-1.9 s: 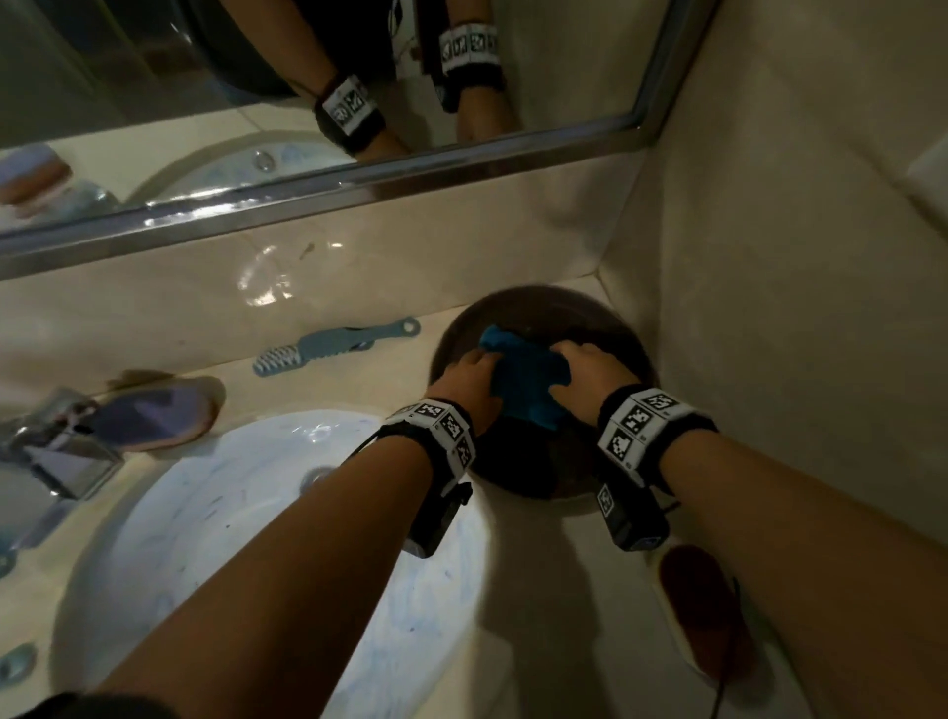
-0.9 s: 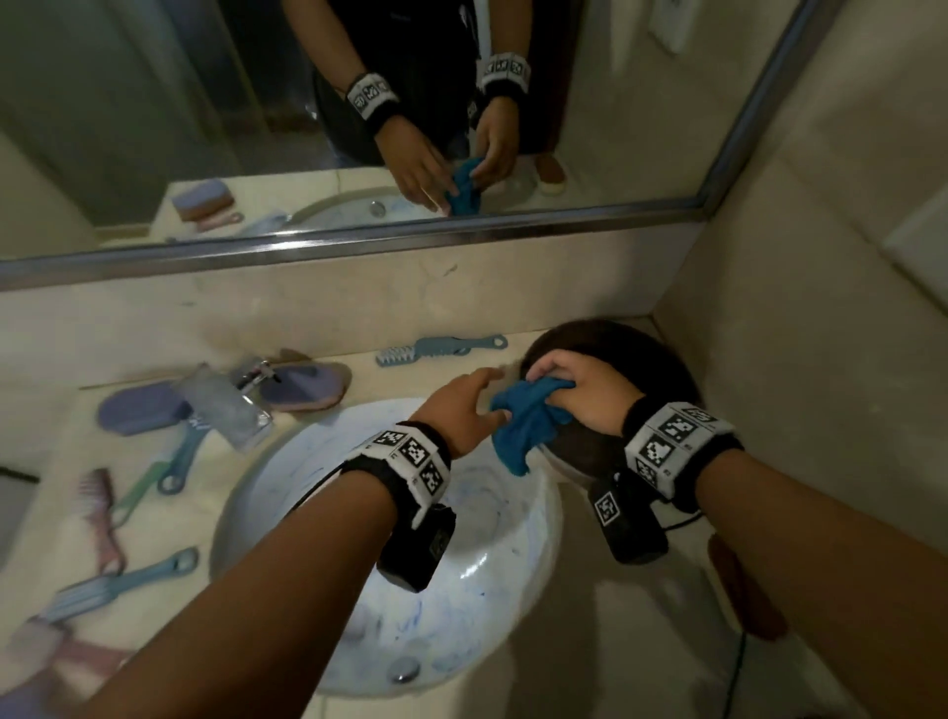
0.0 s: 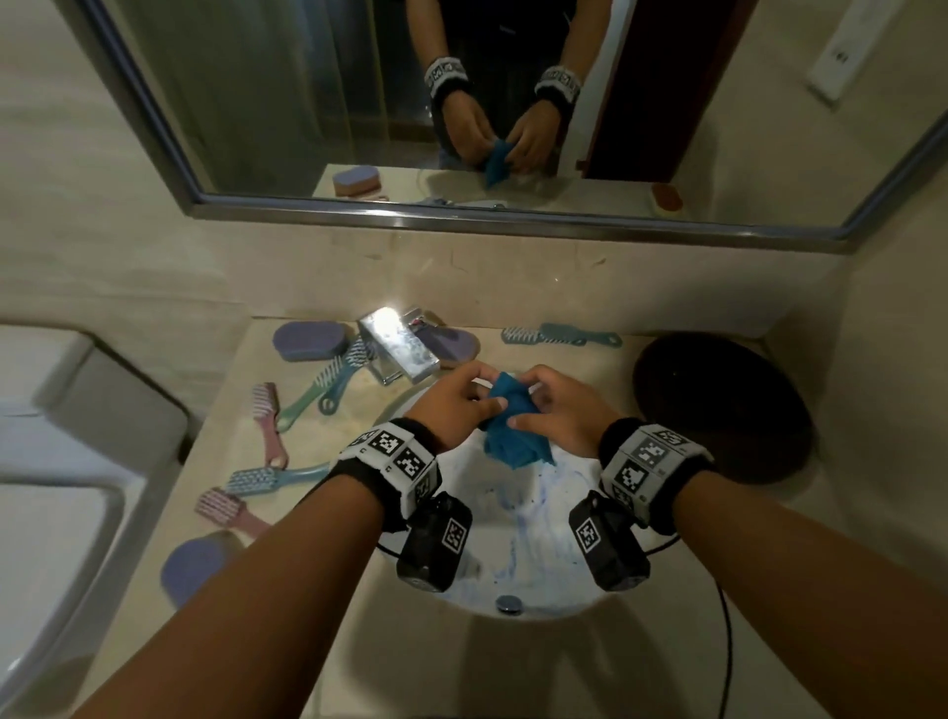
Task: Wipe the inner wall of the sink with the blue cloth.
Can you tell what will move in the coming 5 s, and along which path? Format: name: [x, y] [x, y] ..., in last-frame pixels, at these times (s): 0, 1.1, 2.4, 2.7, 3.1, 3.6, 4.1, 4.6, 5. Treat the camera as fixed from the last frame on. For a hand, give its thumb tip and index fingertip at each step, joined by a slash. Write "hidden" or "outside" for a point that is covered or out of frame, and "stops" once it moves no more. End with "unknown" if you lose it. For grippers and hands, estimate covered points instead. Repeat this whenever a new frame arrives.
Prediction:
blue cloth: [512, 421] [440, 459] [402, 448] [401, 449] [397, 450] [399, 440] [390, 466] [388, 488] [390, 495]
blue scrub brush with handle: [281, 477] [287, 474] [274, 426] stops
left hand: [502, 401]/[501, 386] [376, 484]/[377, 461] [356, 458]/[355, 419] [358, 455]/[353, 420] [361, 453]/[355, 420] [345, 469]/[338, 427] [357, 483]/[338, 430] stops
right hand: [505, 423]/[517, 391] [436, 446]/[433, 432] [399, 439]/[406, 427] [399, 438]/[407, 429] [397, 433]/[401, 426] [395, 425]/[403, 417] [385, 454]/[394, 440] [388, 483]/[386, 464] [386, 490]/[385, 476]

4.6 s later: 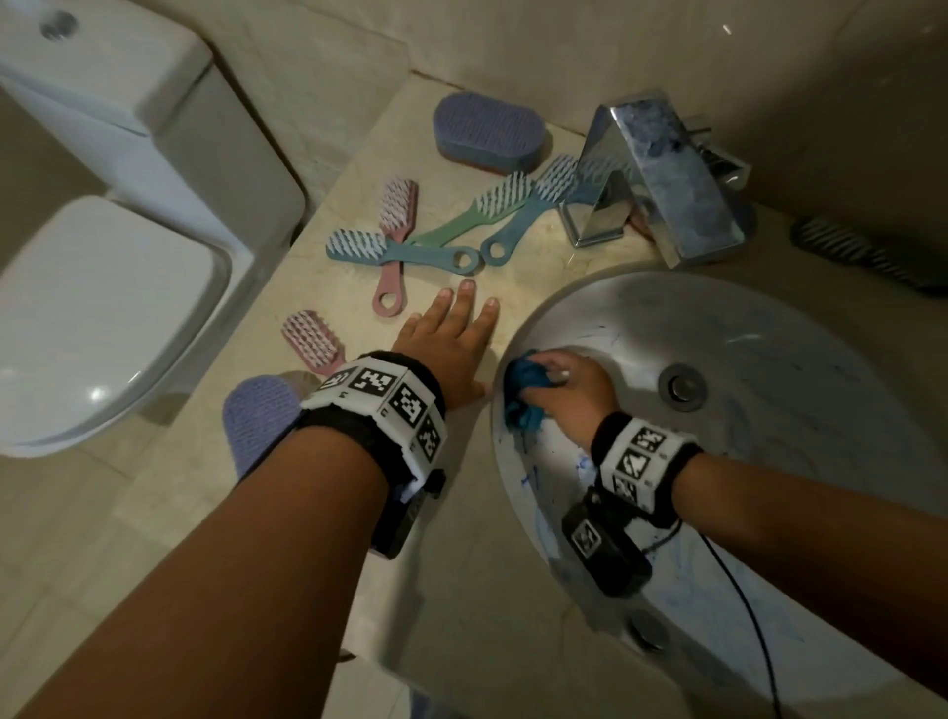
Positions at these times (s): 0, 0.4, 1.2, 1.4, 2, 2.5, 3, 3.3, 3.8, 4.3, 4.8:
blue cloth: [521, 393] [521, 402] [522, 387] [553, 344] [518, 413] [533, 364] [526, 372] [521, 413] [531, 371] [519, 399] [521, 457]
left hand: [489, 384]/[492, 294] [492, 384]/[493, 294] [500, 373]/[495, 294] [500, 369]/[494, 295] [466, 435]/[495, 307] stops
right hand: [525, 388]/[528, 359] [518, 395]/[522, 374] [517, 373]/[526, 354] [548, 328]/[561, 317] [519, 402]/[518, 379] [532, 352]/[543, 334] [522, 366]/[527, 338] [524, 399]/[517, 387] [527, 366]/[534, 342] [525, 394]/[522, 379] [517, 450]/[509, 432]

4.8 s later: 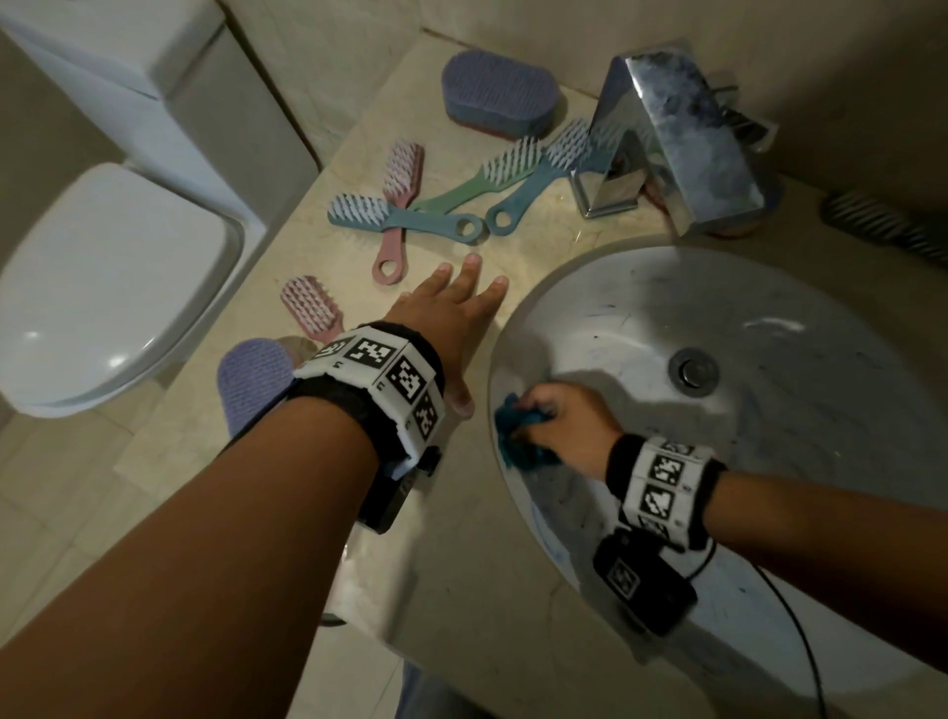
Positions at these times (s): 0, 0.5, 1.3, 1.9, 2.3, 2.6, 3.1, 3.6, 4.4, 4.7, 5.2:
blue cloth: [520, 434] [516, 409] [548, 344] [527, 411] [524, 408] [553, 346] [518, 405] [525, 416] [534, 425] [540, 388] [525, 432]
right hand: [516, 428]/[509, 409] [508, 422]/[511, 397] [546, 328]/[554, 313] [519, 406]/[515, 388] [524, 406]/[519, 384] [552, 336]/[554, 323] [523, 415]/[509, 388] [530, 430]/[515, 394] [535, 416]/[524, 395] [548, 373]/[535, 360] [521, 419]/[512, 405]

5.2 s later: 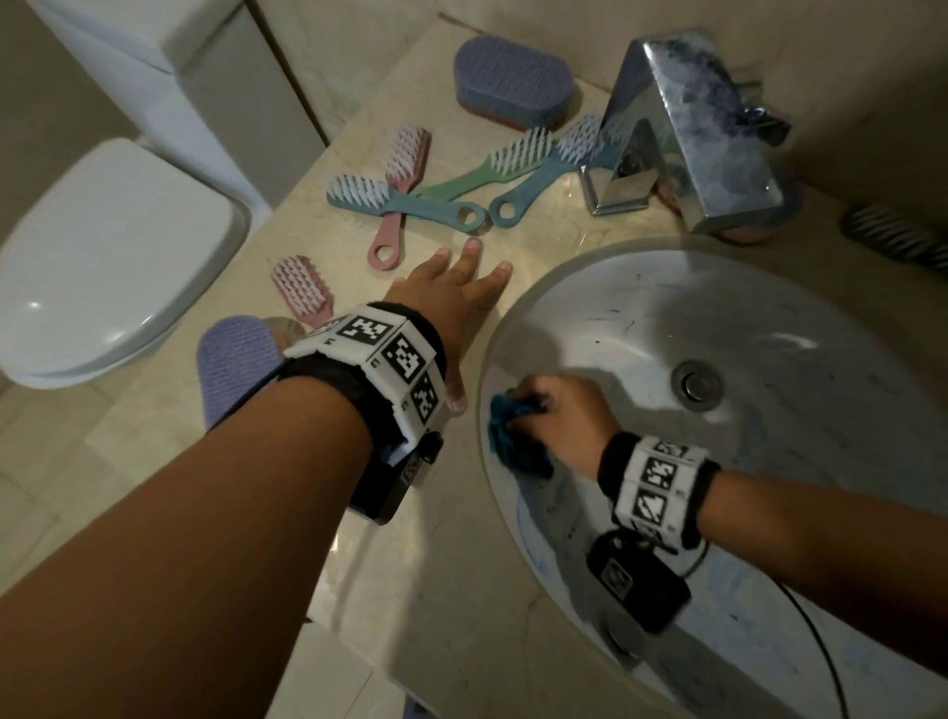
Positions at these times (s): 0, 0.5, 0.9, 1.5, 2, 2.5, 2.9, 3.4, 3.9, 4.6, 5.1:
blue cloth: [517, 434] [512, 376] [530, 332] [607, 295] [621, 291] [604, 287] [615, 304] [582, 326] [569, 342] [596, 350] [561, 380]
left hand: [450, 410]/[503, 260] [451, 409]/[502, 259] [451, 409]/[504, 258] [449, 411]/[504, 258] [450, 403]/[510, 249] [452, 405]/[516, 244] stops
right hand: [513, 420]/[505, 405] [510, 364]/[518, 347] [528, 318]/[542, 305] [613, 286]/[630, 282] [629, 280]/[648, 280] [606, 280]/[624, 278] [610, 296]/[627, 292] [582, 312]/[594, 302] [568, 327]/[580, 316] [601, 351]/[605, 327] [548, 411]/[559, 372]

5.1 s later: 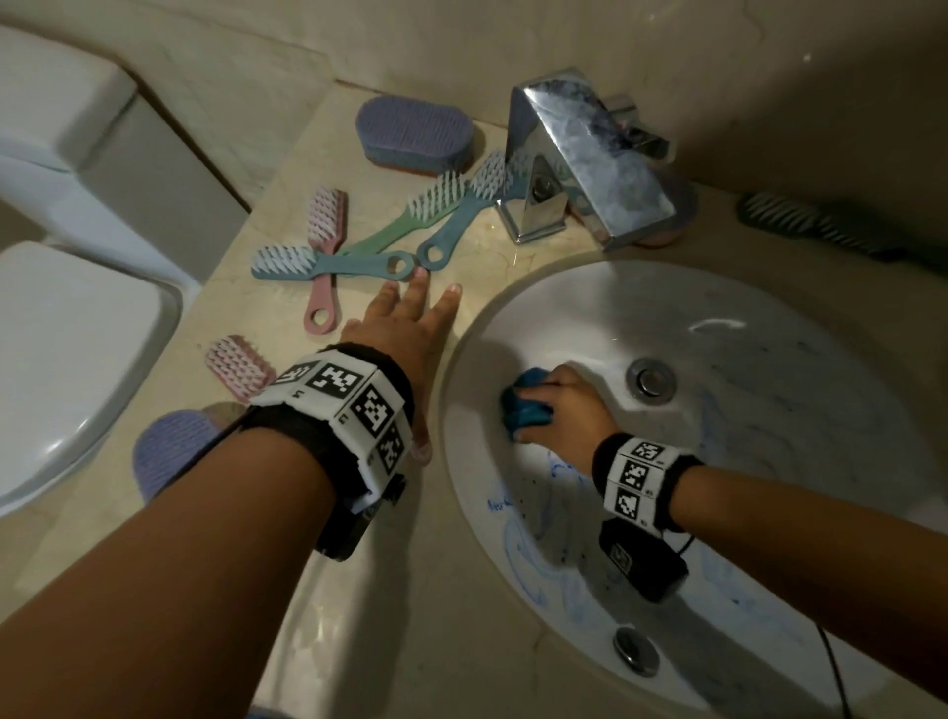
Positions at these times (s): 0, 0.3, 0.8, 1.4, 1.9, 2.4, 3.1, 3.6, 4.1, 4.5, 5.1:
blue cloth: [523, 403] [517, 400] [501, 464] [492, 470] [483, 439] [487, 451] [515, 533] [504, 508] [508, 498] [530, 541] [478, 464]
left hand: [414, 454]/[451, 281] [415, 454]/[452, 281] [416, 455]/[452, 280] [442, 562]/[423, 368] stops
right hand: [516, 436]/[520, 395] [524, 406]/[517, 394] [499, 465]/[490, 444] [487, 465]/[474, 444] [488, 424]/[477, 419] [479, 446]/[471, 425] [508, 550]/[492, 518] [503, 520]/[487, 492] [500, 499]/[486, 479] [528, 549]/[506, 528] [474, 454]/[466, 436]

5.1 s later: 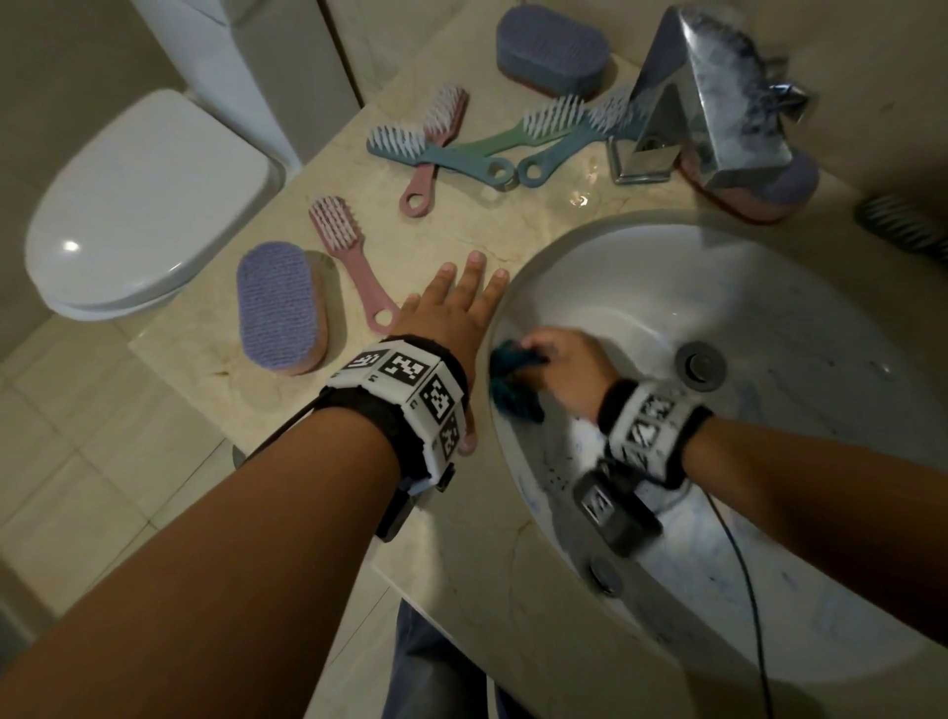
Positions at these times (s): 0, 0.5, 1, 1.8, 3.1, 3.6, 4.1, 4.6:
blue cloth: [514, 379] [546, 394] [657, 383] [755, 371] [787, 388] [763, 375] [852, 413] [769, 385]
left hand: [458, 441]/[496, 265] [458, 440]/[497, 265] [530, 425]/[549, 302] [706, 326]/[691, 317] [734, 282]/[782, 256] [623, 318]/[649, 296] [744, 364]/[758, 358] [791, 268]/[864, 260]
right hand: [513, 369]/[511, 352] [540, 396]/[539, 376] [670, 372]/[654, 353] [859, 349]/[829, 310] [859, 318]/[865, 316] outside/[907, 312] outside [792, 447]/[761, 346]

